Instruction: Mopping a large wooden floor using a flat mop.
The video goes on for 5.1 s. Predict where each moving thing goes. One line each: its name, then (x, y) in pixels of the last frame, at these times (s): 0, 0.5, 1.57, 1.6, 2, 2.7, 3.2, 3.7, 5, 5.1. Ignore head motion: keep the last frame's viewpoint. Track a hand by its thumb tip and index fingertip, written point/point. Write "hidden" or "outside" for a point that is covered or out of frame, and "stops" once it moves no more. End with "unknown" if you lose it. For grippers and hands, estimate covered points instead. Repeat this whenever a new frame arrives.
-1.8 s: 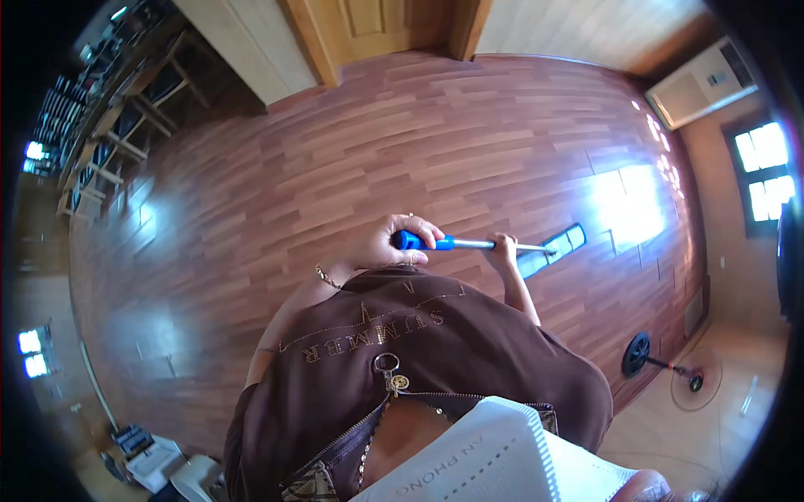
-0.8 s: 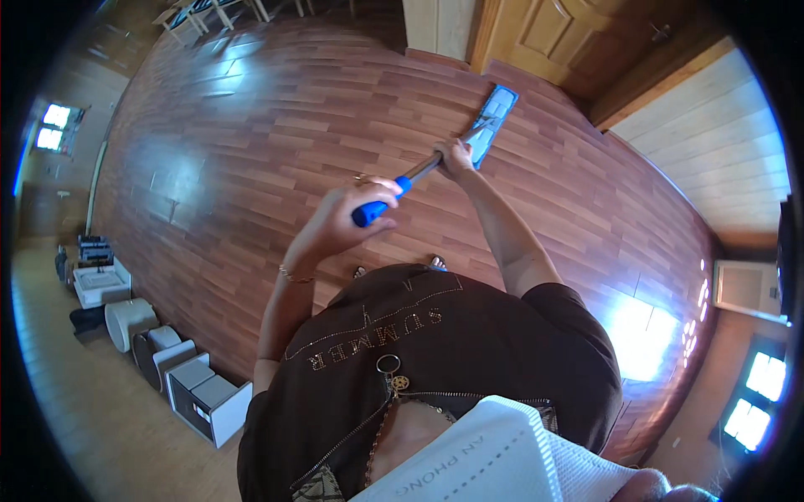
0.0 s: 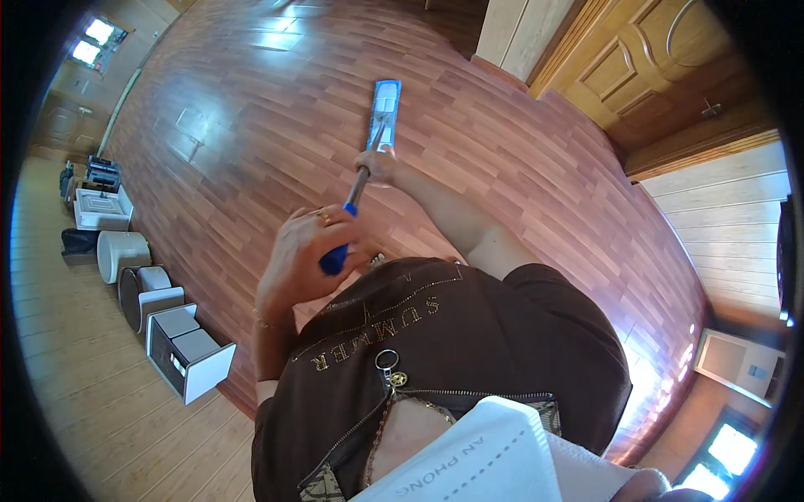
flat mop with blue head and metal pole: (363, 174) (319, 219) (544, 268) (542, 271) (501, 277) (384, 206) (355, 116) (303, 129) (242, 191) (249, 174)
left hand: (361, 259)/(349, 243) (216, 348)/(212, 326) (492, 268)/(510, 264) (493, 270)/(509, 266) (436, 265)/(449, 263) (273, 242)/(269, 231) (304, 154)/(300, 145) (303, 159)/(296, 153) (204, 267)/(196, 256) (207, 248)/(200, 238)
right hand: (357, 181)/(359, 175) (323, 225)/(326, 223) (534, 265)/(537, 266) (535, 269)/(537, 270) (498, 275)/(504, 279) (396, 206)/(407, 208) (363, 126)/(368, 122) (311, 153)/(303, 132) (265, 201)/(267, 194) (271, 184)/(274, 178)

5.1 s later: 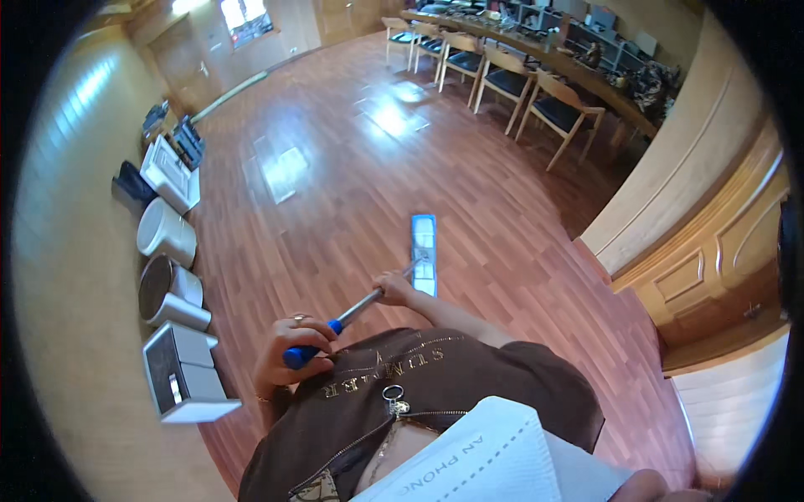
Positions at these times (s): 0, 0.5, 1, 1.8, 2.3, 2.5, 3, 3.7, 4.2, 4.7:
flat mop with blue head and metal pole: (374, 295) (462, 311) (480, 355) (451, 374) (544, 463) (547, 455) (508, 436) (444, 321) (375, 308) (316, 349)
left hand: (334, 371)/(327, 354) (403, 353)/(405, 342) (401, 341)/(406, 334) (379, 459)/(387, 412) (525, 486)/(534, 459) (533, 478)/(546, 452) (496, 442)/(500, 424) (450, 321)/(444, 317) (386, 308)/(380, 306) (326, 346)/(324, 346)
right hand: (372, 303)/(377, 298) (463, 308)/(469, 310) (475, 355)/(485, 358) (438, 363)/(443, 354) (560, 438)/(567, 398) outside/(599, 475) outside (449, 389)/(458, 387) (385, 374)/(390, 365) (360, 394)/(356, 384)

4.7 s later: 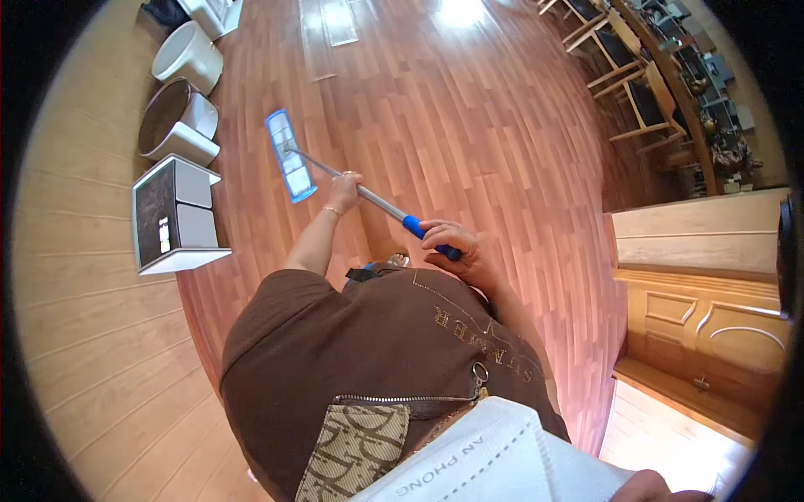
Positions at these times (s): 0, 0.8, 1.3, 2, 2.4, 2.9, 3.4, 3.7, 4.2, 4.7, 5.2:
flat mop with blue head and metal pole: (364, 192) (382, 229) (478, 269) (528, 411) (505, 418) (427, 378) (326, 399) (308, 394) (278, 371) (301, 381) (377, 417)
left hand: (360, 190)/(358, 190) (385, 224)/(374, 224) (468, 263)/(456, 255) (510, 403)/(509, 392) (492, 405)/(493, 398) (441, 348)/(433, 346) (362, 363)/(352, 359) (341, 359)/(333, 357) (294, 346)/(290, 346) (320, 350)/(314, 349) (403, 371)/(398, 371)
right hand: (425, 261)/(427, 249) (477, 282)/(472, 278) (518, 393)/(528, 386) outside outside outside outside outside (335, 446)/(340, 437) (375, 460)/(383, 454) outside

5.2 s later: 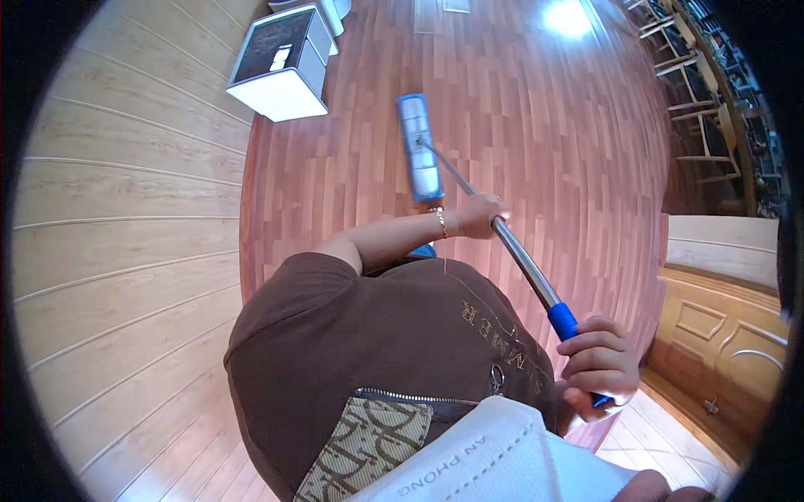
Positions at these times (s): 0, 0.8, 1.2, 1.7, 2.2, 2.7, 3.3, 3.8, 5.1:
flat mop with blue head and metal pole: (500, 226) (499, 306) (450, 196) (472, 215) (522, 287) (543, 342) (450, 364) (412, 338) (539, 367)
left hand: (503, 228)/(499, 226) (506, 266)/(524, 255) (390, 226)/(400, 118) (438, 259)/(431, 226) (505, 313)/(510, 295) (605, 319)/(600, 307) (535, 357)/(533, 357) (499, 351)/(495, 354) (553, 383)/(560, 383)
right hand: (557, 392)/(572, 381) (486, 352)/(488, 325) (446, 201)/(452, 186) (461, 205)/(465, 200) (505, 262)/(506, 260) (516, 315)/(518, 312) (436, 343)/(431, 345) (402, 323)/(397, 320) (519, 338)/(520, 341)

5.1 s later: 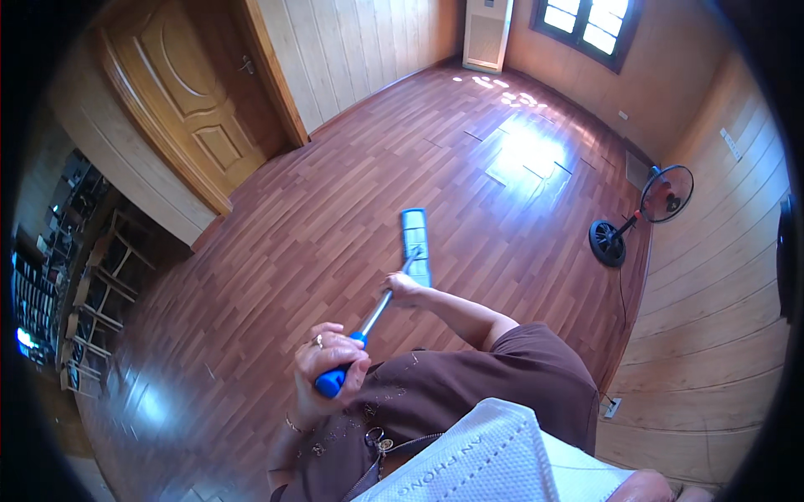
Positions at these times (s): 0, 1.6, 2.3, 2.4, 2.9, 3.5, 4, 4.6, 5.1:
flat mop with blue head and metal pole: (386, 297) (398, 302) (470, 306) (469, 306) (438, 271) (391, 237) (428, 232) (381, 229) (312, 239)
left hand: (370, 363)/(363, 359) (360, 380)/(350, 364) (413, 297)/(418, 288) (409, 285)/(411, 280) (376, 254)/(375, 248) (390, 236)/(384, 218) (450, 262)/(452, 253) (417, 258)/(412, 253) (329, 265)/(322, 265)
right hand: (389, 302)/(390, 298) (404, 306)/(403, 303) (471, 313)/(475, 313) (470, 319)/(475, 318) (450, 286)/(456, 284) (402, 239)/(414, 203) (383, 236)/(403, 232) (365, 228)/(395, 213) (331, 186)/(334, 189)

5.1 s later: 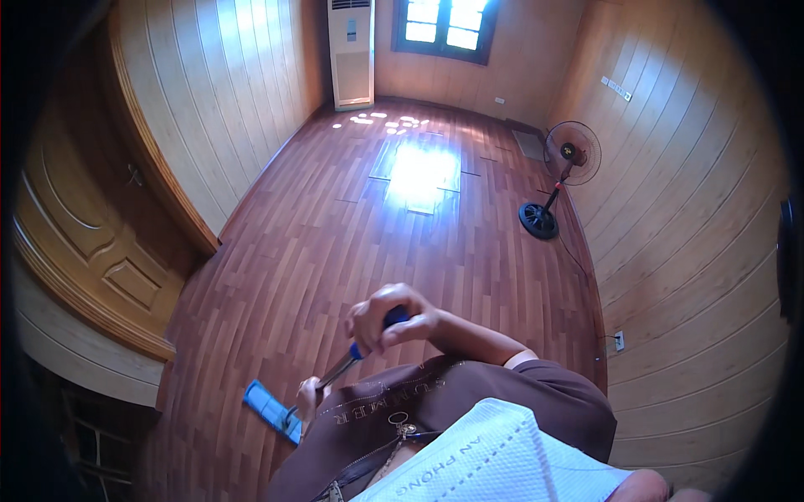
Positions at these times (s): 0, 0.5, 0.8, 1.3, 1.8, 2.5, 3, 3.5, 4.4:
flat mop with blue head and metal pole: (325, 380) (337, 356) (398, 293) (459, 259) (441, 243) (347, 219) (289, 261) (287, 282) (406, 187)
left hand: (330, 385)/(321, 387) (335, 369)/(332, 375) (386, 314)/(384, 314) (461, 286)/(455, 283) (452, 273)/(447, 272) (362, 241)/(356, 249) (304, 289)/(299, 299) (298, 314)/(291, 323) (410, 225)/(403, 223)
right hand: (391, 342)/(385, 340) (411, 300)/(407, 302) (515, 252)/(504, 252) (550, 279)/(542, 262) (509, 244)/(506, 237) (423, 169)/(406, 161) (350, 179)/(340, 186) (324, 196)/(326, 205) (441, 169)/(439, 159)

